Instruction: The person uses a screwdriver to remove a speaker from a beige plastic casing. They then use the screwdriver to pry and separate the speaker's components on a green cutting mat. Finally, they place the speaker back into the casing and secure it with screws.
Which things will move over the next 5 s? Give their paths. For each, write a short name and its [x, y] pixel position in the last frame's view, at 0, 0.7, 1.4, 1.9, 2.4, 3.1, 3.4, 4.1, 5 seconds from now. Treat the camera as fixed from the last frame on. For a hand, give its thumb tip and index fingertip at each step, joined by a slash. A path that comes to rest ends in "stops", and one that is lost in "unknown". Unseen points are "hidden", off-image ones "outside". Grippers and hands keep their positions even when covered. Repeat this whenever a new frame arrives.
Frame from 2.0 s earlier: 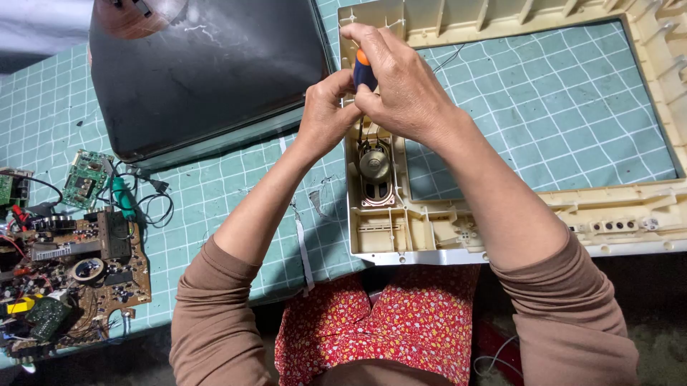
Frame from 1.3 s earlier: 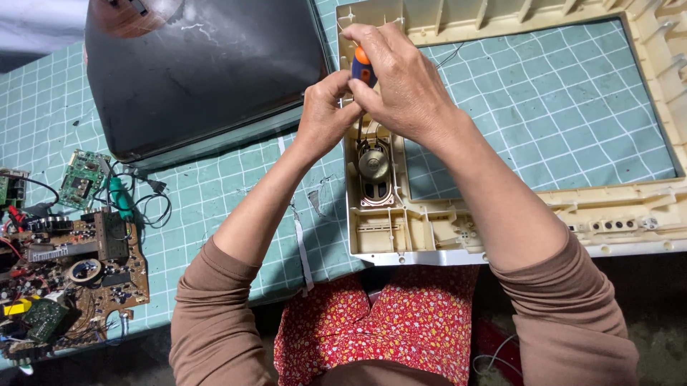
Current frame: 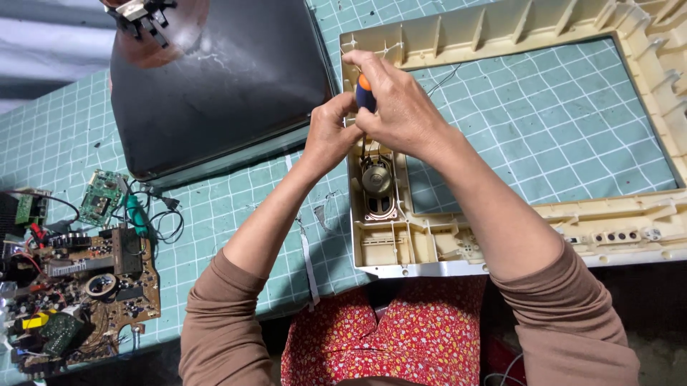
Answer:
blue and orange screwdriver: [365, 102] [366, 96] [368, 95] [385, 79] [391, 76] [397, 75] [417, 51] [431, 42] [404, 75]
left hand: [365, 121]/[364, 113] [365, 121]/[363, 116] [358, 150]/[358, 140] [352, 146]/[355, 149] [356, 148]/[356, 159] [361, 150]/[364, 159] [367, 139]/[369, 148] [439, 167]/[434, 170] [381, 235]/[382, 235]
right hand: [371, 107]/[347, 58] [353, 102]/[355, 63] [362, 96]/[357, 55] [379, 78]/[377, 33] [382, 74]/[385, 32] [388, 73]/[391, 29] [403, 46]/[427, 29] [418, 37]/[438, 24] [391, 70]/[398, 32]

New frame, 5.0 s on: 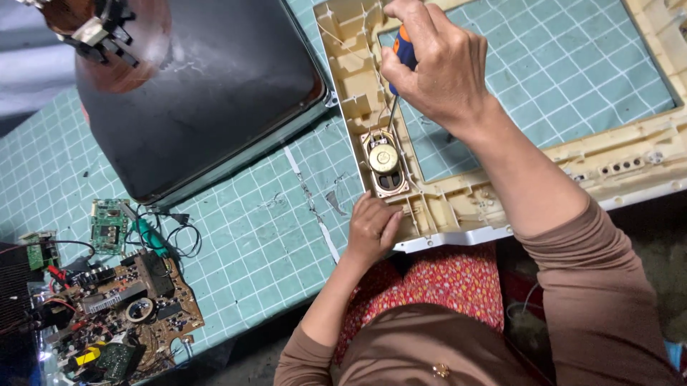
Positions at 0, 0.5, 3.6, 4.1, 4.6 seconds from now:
blue and orange screwdriver: [404, 56] [410, 71] hidden [424, 63] [408, 71]
oval speaker with wires: [385, 164] [385, 164] [292, 231] [302, 225] [305, 225]
left hand: [400, 213]/[400, 212] [398, 212]/[398, 205] [261, 246]/[276, 223] [280, 240]/[294, 217] [275, 237]/[297, 217]
right hand: [389, 51]/[392, 11] [406, 35]/[429, 31] unknown

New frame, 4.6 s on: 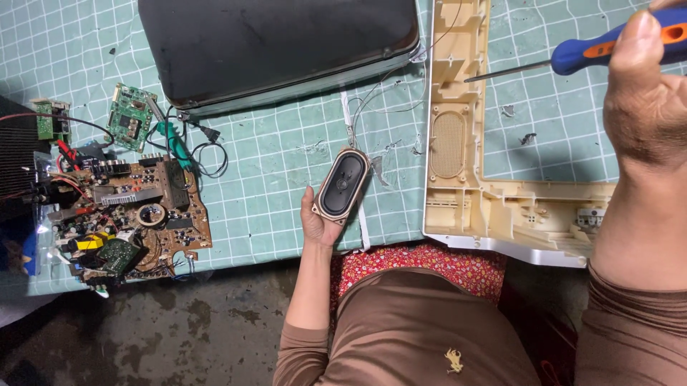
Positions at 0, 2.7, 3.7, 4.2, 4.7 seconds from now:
oval speaker with wires: [342, 184] [342, 171] stops
left hand: [309, 188]/[335, 173] [325, 206]/[318, 196] [327, 211]/[322, 199] [323, 211]/[319, 200] [319, 215]/[317, 205]

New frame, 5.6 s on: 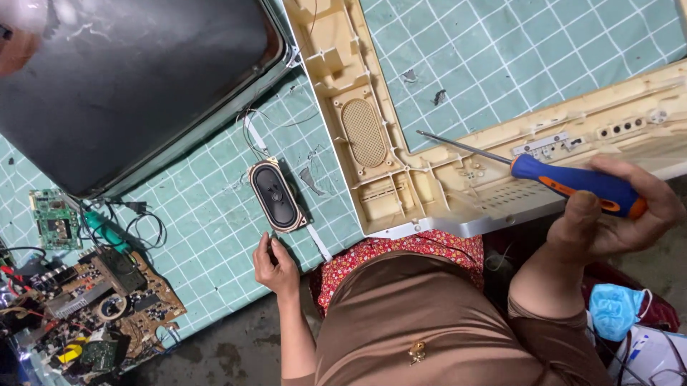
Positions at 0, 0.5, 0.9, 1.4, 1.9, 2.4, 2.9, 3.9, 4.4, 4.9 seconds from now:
blue and orange screwdriver: [525, 167] [488, 185] [469, 201] [455, 203] [445, 192] [448, 192] [441, 208] [350, 272] [361, 272] [368, 279]
oval speaker with wires: [276, 196] [276, 196] [276, 196] [276, 196] [276, 196] [276, 196] [271, 203] [274, 234] [278, 237] [283, 240]
left hand: [272, 242]/[265, 235] [273, 242]/[265, 235] [273, 243]/[265, 236] [272, 244]/[265, 237] [271, 244]/[264, 237] [269, 244]/[260, 237] [293, 214]/[257, 202] [276, 252]/[267, 244] [284, 254]/[267, 240] [288, 257]/[269, 243]
right hand: [594, 193]/[632, 176] [546, 218]/[590, 206] [535, 234]/[574, 214] [505, 234]/[543, 220] [478, 230]/[511, 219] [483, 232]/[521, 219] [488, 253]/[534, 236] [376, 296]/[373, 285] [381, 289]/[369, 273] [386, 295]/[375, 279]

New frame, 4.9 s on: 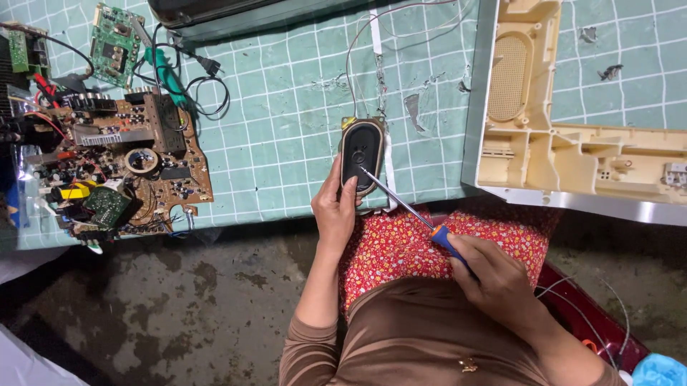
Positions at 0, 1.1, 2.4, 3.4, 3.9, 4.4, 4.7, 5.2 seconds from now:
blue and orange screwdriver: [440, 235] [441, 229] [434, 220] [434, 219] [440, 220] [438, 223] stops
oval speaker with wires: [361, 157] [362, 157] [359, 153] [356, 154] [342, 147] [346, 147] [345, 146] [341, 144]
left hand: [352, 181]/[338, 156] [354, 182]/[338, 158] [356, 181]/[336, 156] [356, 181]/[335, 156] [332, 158]/[315, 139] [339, 131]/[330, 130] [337, 130]/[331, 128] [317, 140]/[305, 124]
right hand: [454, 261]/[451, 238] [464, 256]/[458, 232] [451, 246]/[447, 224] [449, 247]/[446, 225] [457, 247]/[455, 227] [454, 248]/[451, 230] stops

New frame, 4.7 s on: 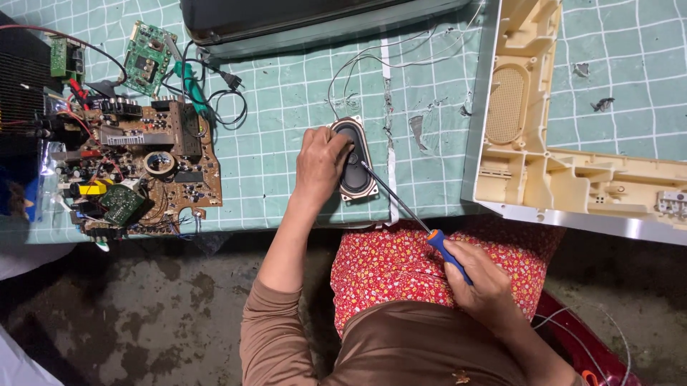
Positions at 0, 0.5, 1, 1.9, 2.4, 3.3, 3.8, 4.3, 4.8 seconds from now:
oval speaker with wires: [354, 161] [351, 159] [351, 159] [351, 160] [343, 156] [355, 173] [360, 173] stops
left hand: [348, 146]/[342, 143] [329, 153]/[319, 138] [344, 153]/[335, 153] [340, 151]/[337, 149] [329, 151]/[323, 145] [343, 171]/[336, 156] [347, 172]/[339, 158] [350, 174]/[338, 159] [351, 176]/[337, 161]

